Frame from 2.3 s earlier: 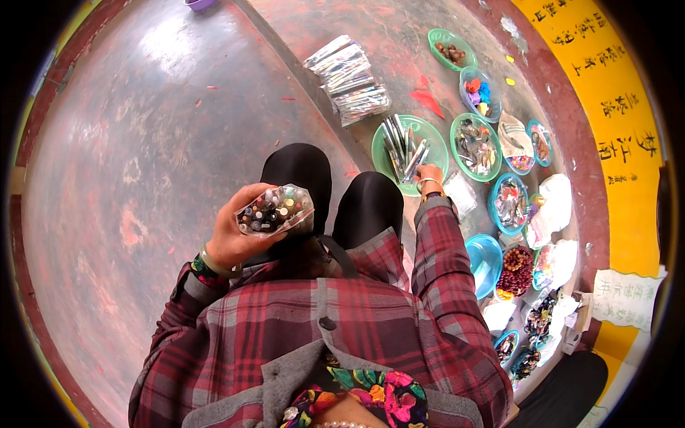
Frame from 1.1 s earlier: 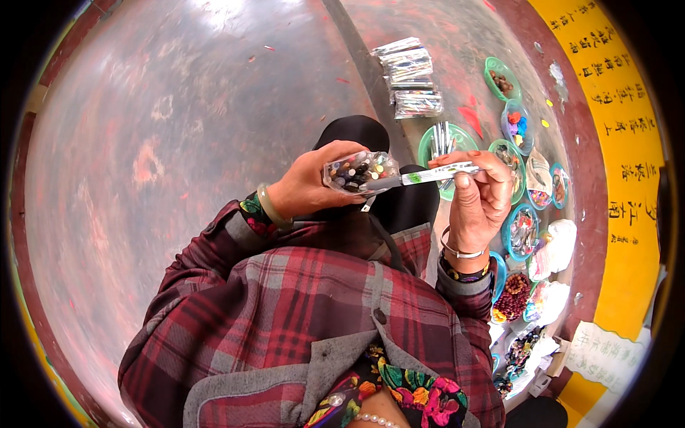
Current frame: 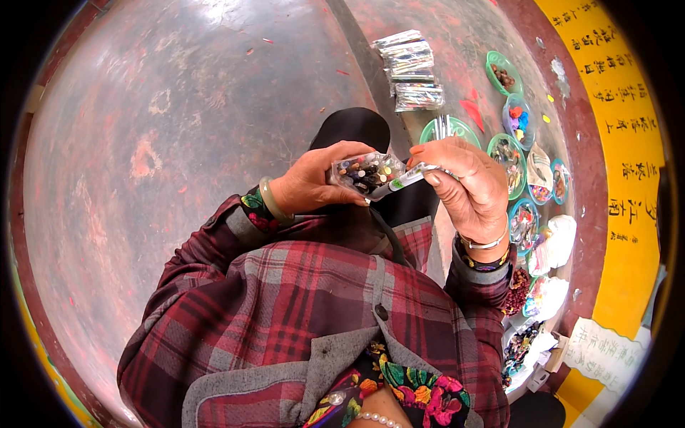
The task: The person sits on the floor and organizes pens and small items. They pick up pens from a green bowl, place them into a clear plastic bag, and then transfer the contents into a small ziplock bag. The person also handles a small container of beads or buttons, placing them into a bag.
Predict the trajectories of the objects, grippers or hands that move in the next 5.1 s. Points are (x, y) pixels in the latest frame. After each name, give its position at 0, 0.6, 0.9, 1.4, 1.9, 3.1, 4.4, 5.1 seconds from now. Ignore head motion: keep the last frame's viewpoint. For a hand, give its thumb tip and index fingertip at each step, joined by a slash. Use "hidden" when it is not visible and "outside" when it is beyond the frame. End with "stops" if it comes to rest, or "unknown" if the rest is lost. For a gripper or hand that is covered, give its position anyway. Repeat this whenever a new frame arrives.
white pen with green print and grey cap: (404, 182) (411, 171) (433, 166) (429, 171) (416, 181) (401, 162) (379, 163) hidden
left hand: (362, 204)/(373, 152) (359, 195)/(366, 146) (355, 185)/(368, 141) (355, 185)/(369, 146) unknown
right hand: (423, 176)/(419, 155) (446, 170)/(450, 151) (466, 162)/(473, 143) (459, 162)/(460, 145) (440, 175)/(439, 160) (427, 154)/(428, 137) (392, 163)/(400, 155) (388, 178)/(388, 165)

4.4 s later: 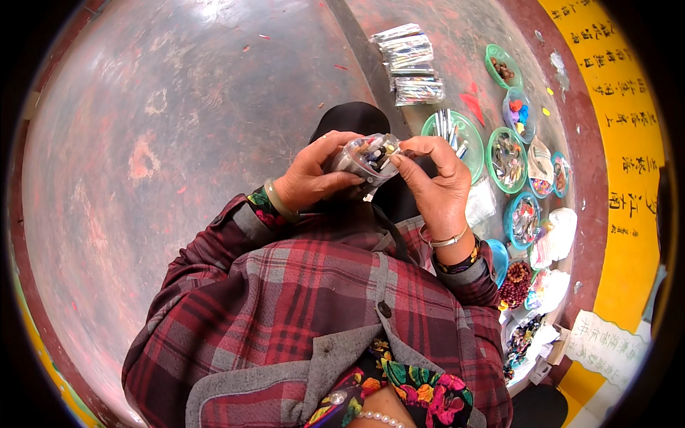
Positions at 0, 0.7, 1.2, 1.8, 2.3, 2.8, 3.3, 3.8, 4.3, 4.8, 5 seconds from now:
clear plastic bag full of pens: (366, 160) (366, 164) (368, 158) (384, 150) (366, 138) (363, 152) (352, 145) (362, 138) (389, 163) (421, 192) (414, 181)
left hand: (357, 182)/(363, 141) (354, 173)/(363, 142) (342, 164)/(352, 132) (358, 136)/(374, 108) (361, 155)/(364, 108) (345, 180)/(359, 125) (330, 179)/(341, 157) (347, 179)/(358, 159) (372, 187)/(386, 168) (402, 166)/(420, 174) (392, 167)/(400, 169)
right hand: (396, 160)/(404, 152) (392, 176)/(392, 163) (375, 191)/(384, 151) (371, 182)/(374, 148) (354, 170)/(355, 143) (362, 175)/(359, 152) (358, 173)/(357, 145) (363, 183)/(369, 139) (391, 200)/(391, 176) (465, 187)/(433, 165) (451, 175)/(429, 163)

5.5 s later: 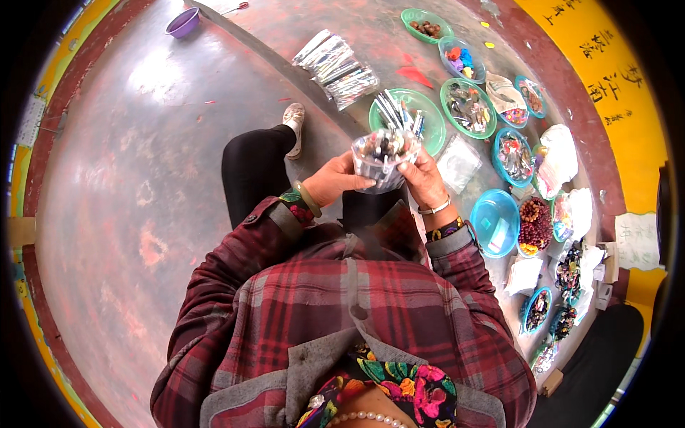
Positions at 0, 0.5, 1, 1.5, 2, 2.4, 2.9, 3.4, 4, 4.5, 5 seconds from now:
clear plastic bag full of pens: (383, 159) (394, 171) (386, 133) (356, 81) (350, 78) stops
empty clear ziplock bag: hidden hidden hidden hidden hidden hidden hidden hidden (457, 165) (431, 160) (337, 145)
left hand: (370, 182)/(380, 159) (378, 193)/(386, 171) (368, 138)/(367, 123) (344, 121)/(352, 121) (354, 123)/(361, 123) (357, 123)/(362, 125) (378, 182)/(383, 180) (370, 178)/(375, 179) (365, 181)/(373, 178) (369, 175)/(375, 179) (307, 142)/(326, 134)
right hand: (401, 163)/(392, 139) (402, 186)/(399, 155) (403, 141)/(396, 131) (366, 81)/(365, 83) (357, 73)/(357, 78) (365, 78)/(367, 81) (404, 179)/(400, 176) (450, 182)/(457, 175) (468, 169)/(467, 174) (428, 151)/(423, 151) (380, 155)/(366, 155)

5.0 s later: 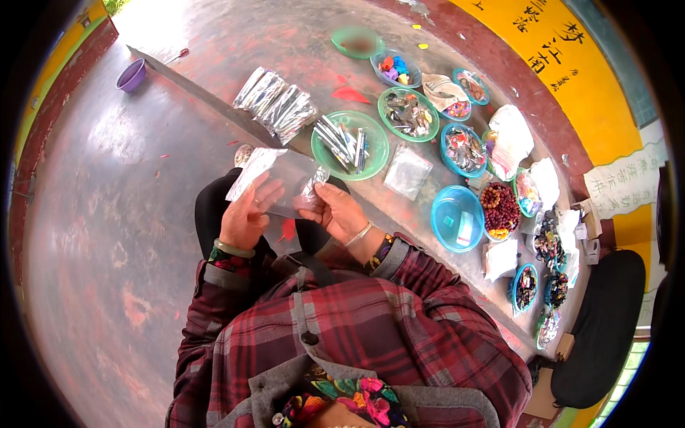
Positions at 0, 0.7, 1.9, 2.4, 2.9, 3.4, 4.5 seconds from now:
empty clear ziplock bag: (278, 183) (231, 171) (297, 209) (283, 204) (287, 209) (286, 212) (295, 211)
left hand: (249, 186)/(267, 175) (210, 184)/(214, 164) (289, 217)/(285, 215) (280, 216)/(281, 216) (281, 214)/(285, 213) (277, 211)/(287, 210) (290, 230)/(296, 231)
right hand: (319, 184)/(308, 187) (319, 185)/(310, 193) (289, 218)/(294, 216) (289, 215)/(287, 217) (290, 211)/(290, 214) (288, 210)/(290, 212) (308, 186)/(308, 180)

